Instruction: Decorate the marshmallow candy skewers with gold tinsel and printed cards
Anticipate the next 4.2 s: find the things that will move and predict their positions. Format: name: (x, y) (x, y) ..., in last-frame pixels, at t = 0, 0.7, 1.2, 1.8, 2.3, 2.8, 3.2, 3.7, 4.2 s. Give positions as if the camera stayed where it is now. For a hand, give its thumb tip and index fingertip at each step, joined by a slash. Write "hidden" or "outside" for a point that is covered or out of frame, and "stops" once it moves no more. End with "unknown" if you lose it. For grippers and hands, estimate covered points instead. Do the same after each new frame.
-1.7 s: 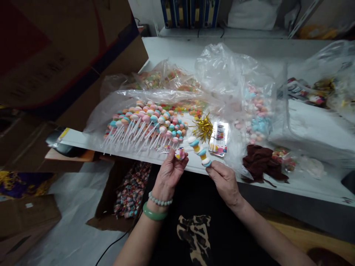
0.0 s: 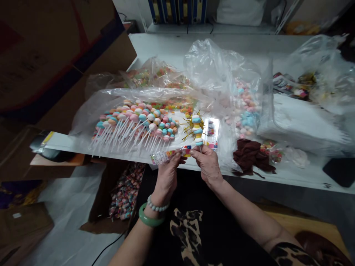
blue, white and yellow marshmallow skewer: (197, 131) (191, 133) (190, 135) (189, 137) (198, 143) (190, 157) (187, 159) (187, 159) (182, 162)
clear printed candy sleeve: (170, 155) (171, 156) (169, 153) (171, 153) (163, 149) (160, 149) (162, 149) (164, 151) (164, 150)
left hand: (181, 153)/(182, 151) (183, 154)/(184, 152) (171, 147)/(168, 146) (181, 150)/(180, 152) (167, 144)/(167, 150) (162, 144)/(164, 150) (162, 142)/(165, 147) (170, 149)/(169, 151) (171, 149)/(173, 151)
right hand: (189, 151)/(192, 152) (187, 150)/(189, 152) (185, 152)/(192, 156) (184, 152)/(192, 157) (203, 158)/(205, 167) (201, 169)/(201, 178) (201, 170)/(199, 176) (199, 170)/(201, 177) (194, 172)/(196, 179)

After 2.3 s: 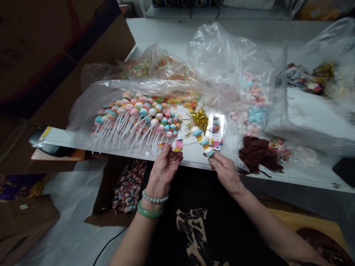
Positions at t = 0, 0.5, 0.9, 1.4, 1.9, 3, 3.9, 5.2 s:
blue, white and yellow marshmallow skewer: (203, 141) (194, 156) (191, 157) (191, 157) (186, 160) (178, 156) (182, 155) (182, 156)
clear printed candy sleeve: (166, 146) (162, 147) (164, 147) (167, 149) (167, 148) (169, 147) (174, 147) (171, 151)
left hand: (170, 141)/(170, 148) (164, 141)/(166, 147) (165, 140)/(167, 145) (174, 147)/(172, 149) (174, 147)/(176, 149) (175, 150)/(179, 148) (178, 150)/(181, 146) (174, 145)/(173, 146)
right hand: (209, 157)/(210, 167) (206, 169)/(206, 177) (206, 169)/(204, 175) (204, 169)/(205, 176) (198, 171)/(200, 178) (188, 170)/(190, 179) (190, 168)/(187, 171) (196, 164)/(192, 157)

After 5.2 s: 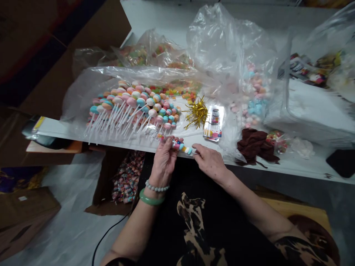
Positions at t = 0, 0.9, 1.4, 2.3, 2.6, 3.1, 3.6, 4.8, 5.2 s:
blue, white and yellow marshmallow skewer: (181, 147) (180, 145) (183, 147) (175, 141) (173, 146) (174, 146) (177, 145) (178, 137) (178, 140)
clear printed candy sleeve: (170, 141) (172, 141) (173, 138) (168, 135) (161, 141) (161, 139) (170, 137) (173, 133) (173, 137)
left hand: (173, 136)/(172, 137) (179, 140)/(182, 139) (182, 141)/(184, 139) (171, 135)/(177, 136) (157, 130)/(159, 131) (160, 130)/(163, 134) (169, 132)/(174, 133) (183, 138)/(185, 137) (176, 134)/(178, 134)
right hand: (195, 155)/(191, 148) (188, 150)/(186, 148) (185, 146)/(186, 148) (184, 153)/(186, 155) (187, 154)/(188, 157) (190, 155)/(187, 158) (186, 149)/(186, 153) (190, 150)/(190, 151) (193, 152)/(192, 155)

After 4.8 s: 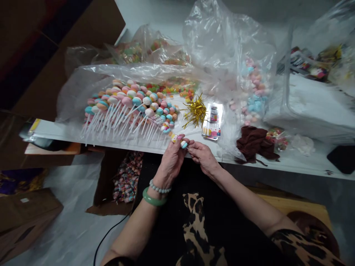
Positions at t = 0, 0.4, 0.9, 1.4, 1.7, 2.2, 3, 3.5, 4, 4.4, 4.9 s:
blue, white and yellow marshmallow skewer: (175, 137) (176, 140) (173, 142) (177, 153) (178, 155) (184, 157) (178, 163) (159, 144) (158, 132) (160, 126) (158, 123)
clear printed candy sleeve: (170, 133) (170, 136) (166, 137) (171, 149) (175, 155) (180, 156) (173, 160) (154, 143) (156, 130) (155, 123) (153, 119)
left hand: (181, 138)/(183, 137) (174, 134)/(176, 133) (172, 134)/(171, 130) (179, 148)/(180, 148) (184, 152)/(178, 142) (193, 158)/(194, 151) (193, 165)/(183, 152) (167, 144)/(163, 135) (168, 134)/(170, 130) (157, 124)/(164, 127) (165, 131)/(166, 129)
right hand: (188, 149)/(189, 150) (191, 151)/(191, 155) (189, 154)/(191, 155) (195, 165)/(197, 168) (191, 166)/(195, 172) (198, 156)/(201, 163) (194, 165)/(199, 172) (173, 153)/(186, 163) (172, 139)/(175, 147) (175, 140)/(177, 146) (177, 140)/(176, 145)

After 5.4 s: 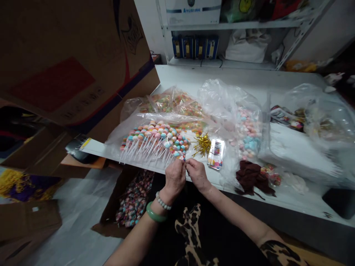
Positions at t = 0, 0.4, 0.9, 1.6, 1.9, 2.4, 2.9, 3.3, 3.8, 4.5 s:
blue, white and yellow marshmallow skewer: (175, 153) (174, 152) (179, 153) (181, 148) (177, 149) (173, 153) (173, 149) (173, 154) (171, 154) (177, 151)
clear printed candy sleeve: (174, 151) (173, 150) (177, 151) (181, 147) (176, 148) (171, 150) (171, 147) (171, 153) (169, 153) (175, 150)
left hand: (186, 165)/(186, 171) (180, 164)/(181, 166) (179, 159)/(181, 164) (186, 159)/(184, 159) (182, 158)/(184, 158) (178, 156)/(175, 158) (174, 155)/(175, 157) (179, 163)/(183, 161) (181, 161)/(182, 168) (178, 156)/(181, 153)
right hand: (186, 165)/(185, 169) (184, 168)/(184, 171) (188, 165)/(189, 168) (187, 162)/(188, 165) (185, 166)/(184, 170) (185, 166)/(187, 168) (183, 163)/(185, 165) (184, 160)/(185, 164) (183, 158)/(188, 165) (187, 158)/(189, 165)

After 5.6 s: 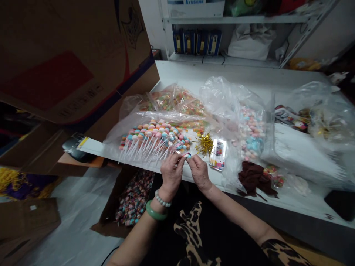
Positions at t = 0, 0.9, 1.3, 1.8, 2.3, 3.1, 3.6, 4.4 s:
blue, white and yellow marshmallow skewer: (180, 151) (178, 153) (176, 156) (173, 154) (180, 152) stops
clear printed candy sleeve: (178, 150) (176, 151) (174, 155) (172, 154) (179, 151) stops
left hand: (184, 158)/(184, 159) (180, 161)/(181, 164) (188, 165)/(188, 171) (188, 166)/(189, 170) (192, 159)/(189, 162) (186, 158)/(188, 162) (185, 158)/(184, 154) (189, 165)/(191, 167)
right hand: (188, 158)/(192, 166) (187, 165)/(188, 170) (188, 162)/(192, 169) (190, 163)/(190, 167) (190, 165)/(191, 171) (191, 163)/(191, 167) (191, 165)/(192, 171) (192, 161)/(193, 166)

